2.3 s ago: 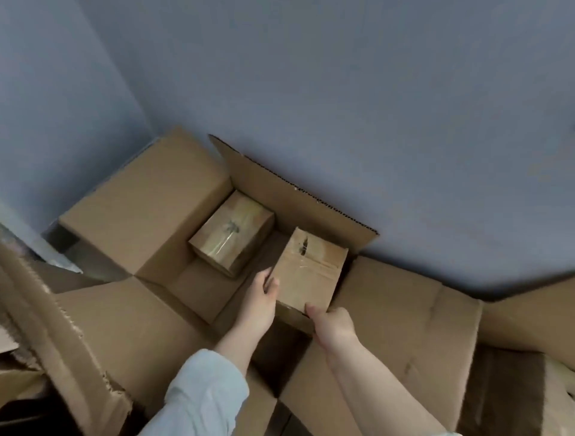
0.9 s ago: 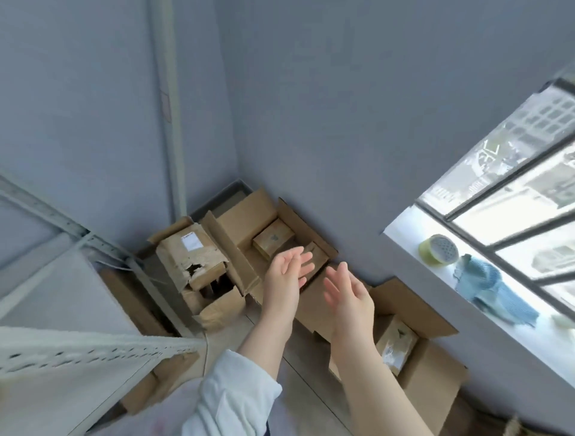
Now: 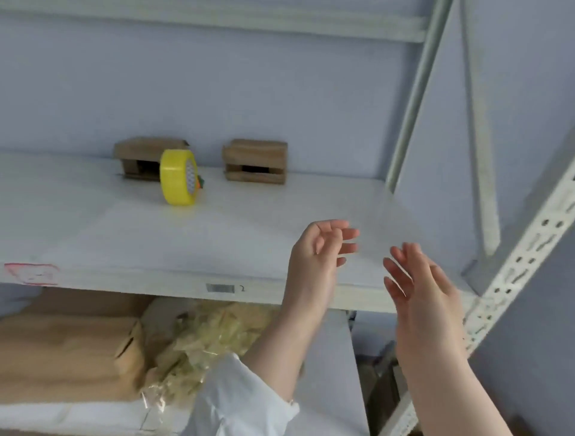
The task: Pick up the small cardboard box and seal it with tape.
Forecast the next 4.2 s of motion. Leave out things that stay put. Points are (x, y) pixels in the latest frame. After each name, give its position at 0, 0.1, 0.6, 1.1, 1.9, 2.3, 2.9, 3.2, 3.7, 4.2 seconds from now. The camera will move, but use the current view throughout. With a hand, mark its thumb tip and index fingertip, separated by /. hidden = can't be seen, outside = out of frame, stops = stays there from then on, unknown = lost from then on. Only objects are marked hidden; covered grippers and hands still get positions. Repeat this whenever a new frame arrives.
small cardboard box with white label: (255, 161) (255, 161) (255, 161) (252, 161) (266, 159) (257, 160) (290, 178) (276, 196) (261, 201) (256, 194)
left hand: (338, 229)/(354, 226) (274, 201)/(285, 200) (224, 157)/(218, 154) (224, 130)/(206, 137) (238, 163)/(220, 140) (222, 133)/(225, 133) (250, 163)/(251, 157) (240, 155)/(238, 148) (248, 173)/(250, 159) (236, 156)/(229, 144)
right hand: (409, 248)/(400, 249) (341, 219)/(332, 222) (274, 160)/(276, 172) (271, 131)/(282, 148) (299, 138)/(294, 146) (277, 155)/(292, 148) (326, 164)/(339, 155) (287, 197)/(307, 192) (284, 191)/(280, 192) (286, 182)/(288, 186)

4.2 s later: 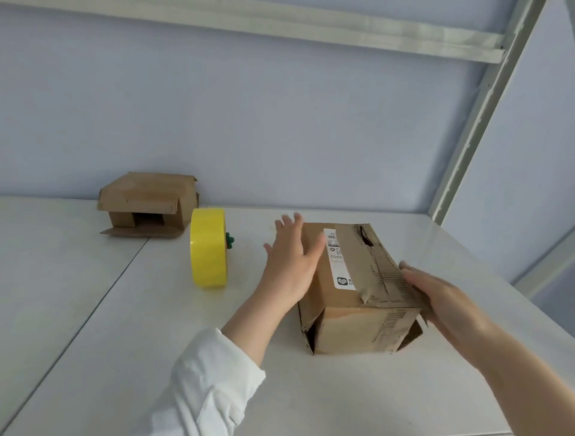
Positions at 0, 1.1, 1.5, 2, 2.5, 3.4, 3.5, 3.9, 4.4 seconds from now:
yellow tape roll: (208, 247) (208, 247) (228, 307) (229, 307) (271, 220) (383, 245) (388, 247) (412, 232) (400, 231)
orange carrot-shaped box cutter: (228, 241) (219, 240) (230, 229) (241, 237) (428, 249) (419, 299) stops
left hand: (318, 229)/(297, 205) (201, 253)/(195, 247) (213, 248)/(205, 264) (221, 241)/(215, 259) (270, 121)/(267, 136) (385, 165)/(375, 174) (387, 169)/(384, 180) (379, 199)/(383, 200) (364, 217)/(363, 220)
right hand: (398, 268)/(385, 264) (193, 253)/(197, 235) (205, 231)/(221, 227) (230, 206)/(209, 223) (429, 229)/(420, 234) (432, 243)/(407, 235) (436, 236)/(405, 230) (426, 193)/(403, 226) (404, 159)/(399, 201)

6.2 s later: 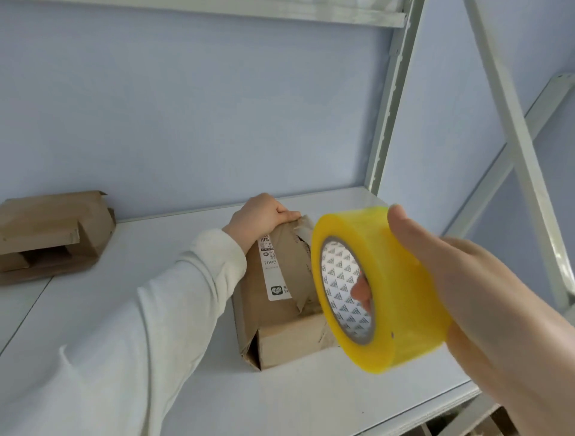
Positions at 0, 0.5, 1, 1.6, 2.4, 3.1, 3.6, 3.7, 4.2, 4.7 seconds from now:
yellow tape roll: hidden hidden (400, 350) (367, 285) (353, 352) (345, 334) (350, 319) (355, 316) (371, 330) (349, 312)
left hand: (297, 213)/(290, 228) (301, 214)/(293, 224) (302, 210)/(289, 225) (291, 198)/(275, 215) (290, 190)/(286, 196) (327, 218)/(326, 199) (338, 248)/(340, 225) (337, 245)/(339, 224) (336, 227)/(335, 202) (327, 234)/(331, 214)

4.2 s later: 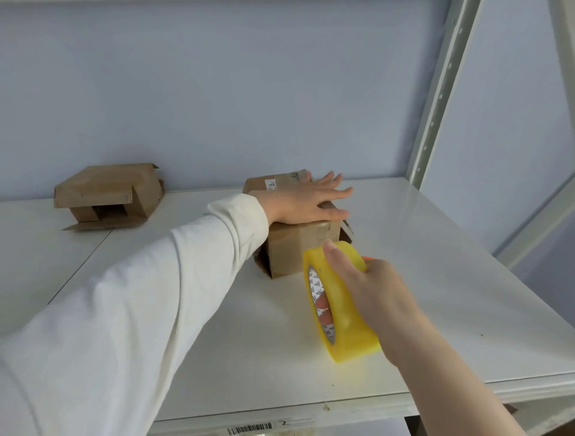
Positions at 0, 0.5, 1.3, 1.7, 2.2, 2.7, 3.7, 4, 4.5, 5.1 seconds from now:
small cardboard box with white label: (295, 225) (295, 225) (295, 225) (295, 225) (295, 225) (295, 225) (295, 225) (305, 213) (301, 224) (306, 208)
yellow tape roll: (341, 301) (327, 283) (334, 290) (342, 301) (346, 301) (346, 298) (343, 304) (352, 312) (326, 320) (209, 295)
orange carrot-shaped box cutter: (367, 260) (367, 260) (367, 260) (367, 242) (321, 214) (323, 219) (346, 227) (356, 184) (314, 212) (235, 204)
left hand: (345, 208)/(351, 184) (338, 215)/(348, 197) (321, 227)/(322, 248) (321, 224)/(325, 242) (312, 231)/(315, 242) (309, 230)/(309, 244) (314, 230)/(315, 247) (319, 223)/(326, 235) (299, 229)/(303, 244) (218, 215)/(217, 233)
right hand: (334, 232)/(331, 277) (310, 254)/(306, 264) (370, 234)/(368, 243) (354, 242)/(360, 229) (315, 224)/(298, 212) (320, 231)/(307, 221) (342, 236)/(333, 229) (344, 184)/(349, 171) (309, 214)/(299, 203) (217, 192)/(206, 188)

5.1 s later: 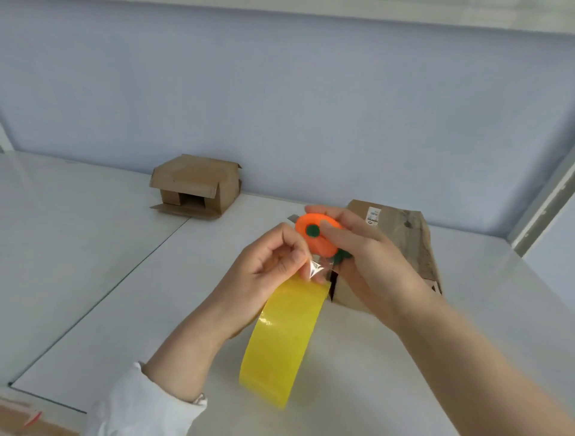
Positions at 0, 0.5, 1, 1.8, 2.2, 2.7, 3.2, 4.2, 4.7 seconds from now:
small cardboard box with white label: (391, 252) (391, 252) (391, 252) (375, 254) (397, 268) (401, 300) (406, 302) (406, 302) (387, 291)
yellow tape roll: (284, 340) (243, 300) (249, 262) stops
orange carrot-shaped box cutter: (321, 235) (270, 203) (261, 205) (256, 253) stops
left hand: (312, 250)/(304, 268) (246, 230)/(249, 230) (235, 237)/(191, 170) (385, 282)/(384, 265) (398, 282)/(395, 257) (408, 261)/(397, 231) (402, 246)/(390, 220) (398, 244)/(380, 215) (352, 262)/(335, 269)
right hand: (312, 223)/(300, 214) (248, 197)/(257, 178) (243, 191)/(244, 190) (371, 282)/(370, 257) (409, 286)/(394, 246) (407, 256)/(397, 225) (408, 247)/(401, 220) (419, 252)/(418, 221) (427, 232)/(422, 227)

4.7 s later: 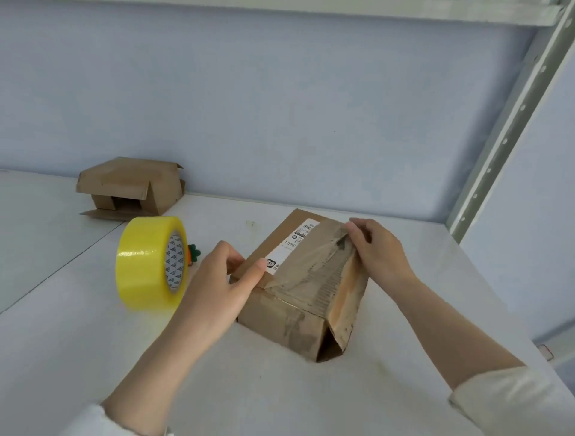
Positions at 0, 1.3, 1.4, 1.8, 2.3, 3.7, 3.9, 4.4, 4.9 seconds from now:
small cardboard box with white label: (304, 283) (289, 291) stops
yellow tape roll: (152, 263) (152, 263) (152, 263) (123, 330) (169, 273) (304, 254) (329, 240) (322, 230) (336, 227)
orange carrot-shaped box cutter: (190, 254) (178, 249) (170, 245) (162, 236) (296, 164) (373, 321) stops
left hand: (262, 256)/(248, 265) (48, 297)/(41, 281) (42, 281)/(75, 256) (115, 244)/(111, 258) (146, 152)/(131, 176) (311, 132)/(305, 144) (343, 138)/(334, 148) (344, 182)/(337, 186) (341, 218)/(332, 221)
right hand: (346, 221)/(348, 217) (119, 248)/(130, 242) (107, 253)/(108, 232) (108, 238)/(100, 220) (282, 146)/(274, 142) (405, 259)/(401, 251) (271, 278)/(283, 253) (314, 177)/(289, 206) (349, 153)/(305, 202)

